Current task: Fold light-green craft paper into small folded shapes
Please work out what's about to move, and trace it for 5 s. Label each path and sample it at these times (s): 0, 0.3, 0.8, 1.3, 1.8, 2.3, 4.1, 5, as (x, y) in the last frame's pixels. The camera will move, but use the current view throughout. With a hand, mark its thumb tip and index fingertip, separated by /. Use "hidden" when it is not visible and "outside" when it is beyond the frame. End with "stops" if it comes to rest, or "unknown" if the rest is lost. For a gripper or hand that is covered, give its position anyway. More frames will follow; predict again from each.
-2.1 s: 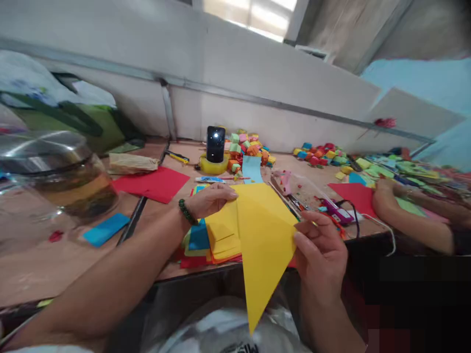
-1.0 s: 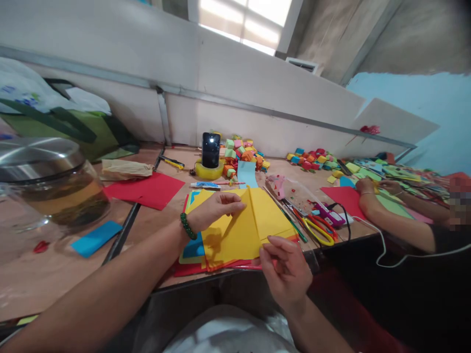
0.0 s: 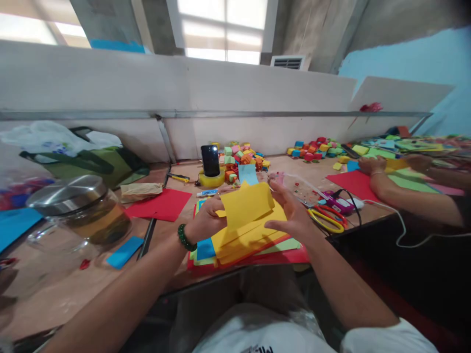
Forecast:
small creased yellow paper sheet: (247, 205) (245, 217) (243, 219) (245, 221) (244, 221) (244, 222) (247, 227) (244, 222)
left hand: (247, 220)/(245, 218) (243, 229)/(240, 232) (218, 234)/(231, 230) (233, 228)/(229, 229) (232, 229)/(230, 218) (232, 230)/(231, 213) unknown
right hand: (264, 222)/(269, 182) (261, 229)/(261, 189) (261, 222)/(263, 223) (256, 227)/(254, 219) (256, 227)/(253, 209) (257, 228)/(254, 209) (259, 230)/(259, 229) (258, 225)/(261, 226)

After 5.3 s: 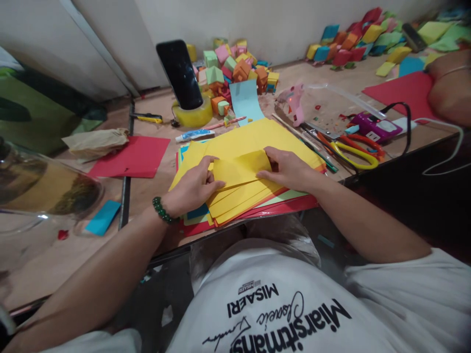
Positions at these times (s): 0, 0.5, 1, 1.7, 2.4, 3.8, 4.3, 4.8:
small creased yellow paper sheet: (241, 170) (240, 170) (241, 168) (240, 169) (226, 171) (239, 169) (246, 166) (247, 169)
left hand: (222, 183)/(221, 164) (223, 185)/(218, 156) (220, 183)/(237, 176) (210, 190)/(230, 190) (206, 200)/(227, 194) (195, 201)/(216, 198) (245, 177)/(238, 155) (247, 179)/(238, 159)
right hand: (258, 174)/(264, 167) (258, 175)/(256, 161) (258, 174)/(252, 147) (259, 172)/(253, 144) (239, 194)/(236, 192) (297, 176)/(289, 177) (340, 148)/(334, 154) (326, 155)/(326, 154)

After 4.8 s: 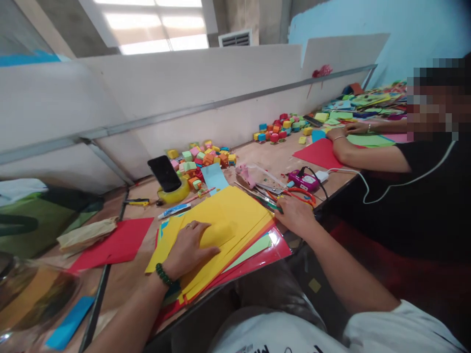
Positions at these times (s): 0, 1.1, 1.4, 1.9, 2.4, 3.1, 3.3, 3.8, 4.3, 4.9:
small creased yellow paper sheet: (219, 233) (224, 238) (225, 238) (228, 238) (227, 240) (227, 239) stops
green craft knife: (269, 204) (265, 221) (264, 232) (263, 236) (263, 238) (264, 238) (264, 239) (259, 242) (252, 246) (252, 250)
left hand: (218, 244)/(211, 226) (214, 234)/(213, 236) (216, 235)/(216, 230) (227, 249)/(234, 233) stops
right hand: (278, 209)/(280, 208) (279, 226)/(275, 225) (275, 231)/(270, 231) (275, 233)/(268, 234) (273, 234)/(267, 235) (274, 237)/(271, 237) (274, 237)/(271, 237) (272, 239)/(269, 239) (266, 242)/(263, 244) (264, 244)/(259, 244)

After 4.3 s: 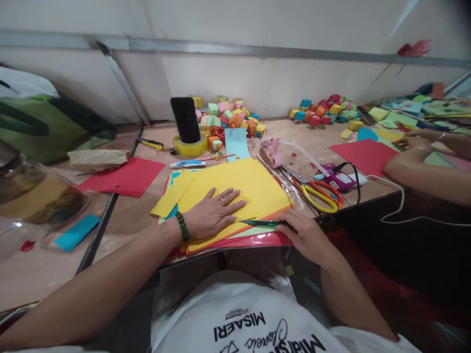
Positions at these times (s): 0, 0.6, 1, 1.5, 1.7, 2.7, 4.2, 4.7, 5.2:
small creased yellow paper sheet: (236, 208) (236, 206) (235, 206) hidden hidden (235, 206) (230, 203) (226, 203) (226, 203)
yellow paper strip: hidden hidden hidden hidden hidden hidden hidden (198, 202) (177, 189)
green craft knife: (263, 224) (262, 226) (259, 226) (257, 227) (257, 227) (252, 229) (279, 185) (276, 188) (279, 191)
right hand: (280, 225)/(275, 225) (277, 225)/(270, 224) (272, 228)/(264, 227) (269, 229)/(260, 227) (269, 229)/(262, 228) (265, 231)/(258, 231) (291, 193)/(285, 190) (284, 198)/(279, 194) (273, 211)/(266, 209)

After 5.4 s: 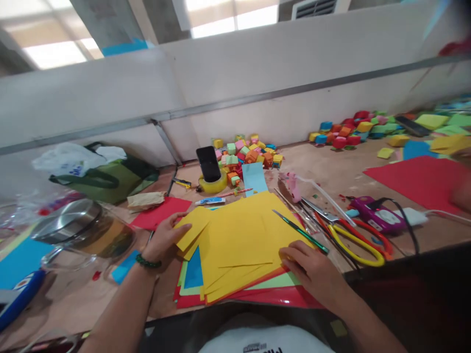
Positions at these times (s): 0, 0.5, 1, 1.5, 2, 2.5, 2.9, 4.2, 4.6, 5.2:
small creased yellow paper sheet: (244, 242) (244, 242) (244, 242) (240, 236) (221, 226) (201, 211) (215, 217) (186, 219) (183, 221) (183, 221)
left hand: (193, 222)/(189, 216) (204, 228)/(197, 215) (223, 256)/(224, 231) (226, 255)/(236, 246) (200, 224)/(201, 224) (202, 227)/(202, 220) (204, 230)/(207, 216) (178, 222)/(178, 205) (223, 272)/(226, 242) (236, 283)/(239, 260)
right hand: (288, 261)/(280, 258) (289, 260)/(278, 253) (288, 255)/(279, 255) (286, 252)/(280, 256) (288, 253)/(282, 255) (255, 257)/(248, 242) (247, 279)/(249, 282) (264, 275)/(261, 238) (263, 262)/(262, 242) (267, 258)/(266, 250)

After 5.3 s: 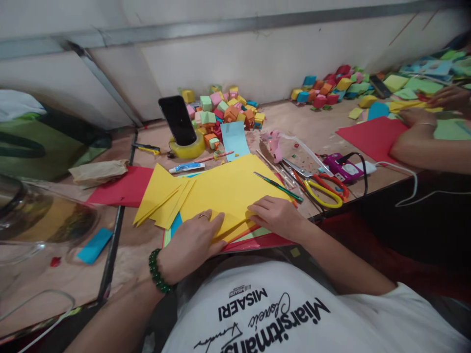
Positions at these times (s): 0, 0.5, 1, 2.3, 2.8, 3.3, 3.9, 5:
light-green paper sheet: (255, 233) (255, 233) (255, 233) (245, 229) hidden hidden (240, 182) (233, 195)
stack of yellow and orange paper sheets: (232, 196) (235, 192) (235, 195) (230, 196) (232, 205) (234, 213) (241, 234) (225, 240)
left hand: (222, 240)/(224, 221) (211, 233)/(220, 228) (217, 238)/(222, 219) (189, 240)/(215, 225) unknown
right hand: (251, 214)/(250, 213) (262, 235)/(270, 235) (264, 227)/(265, 232) (298, 209)/(293, 212) unknown

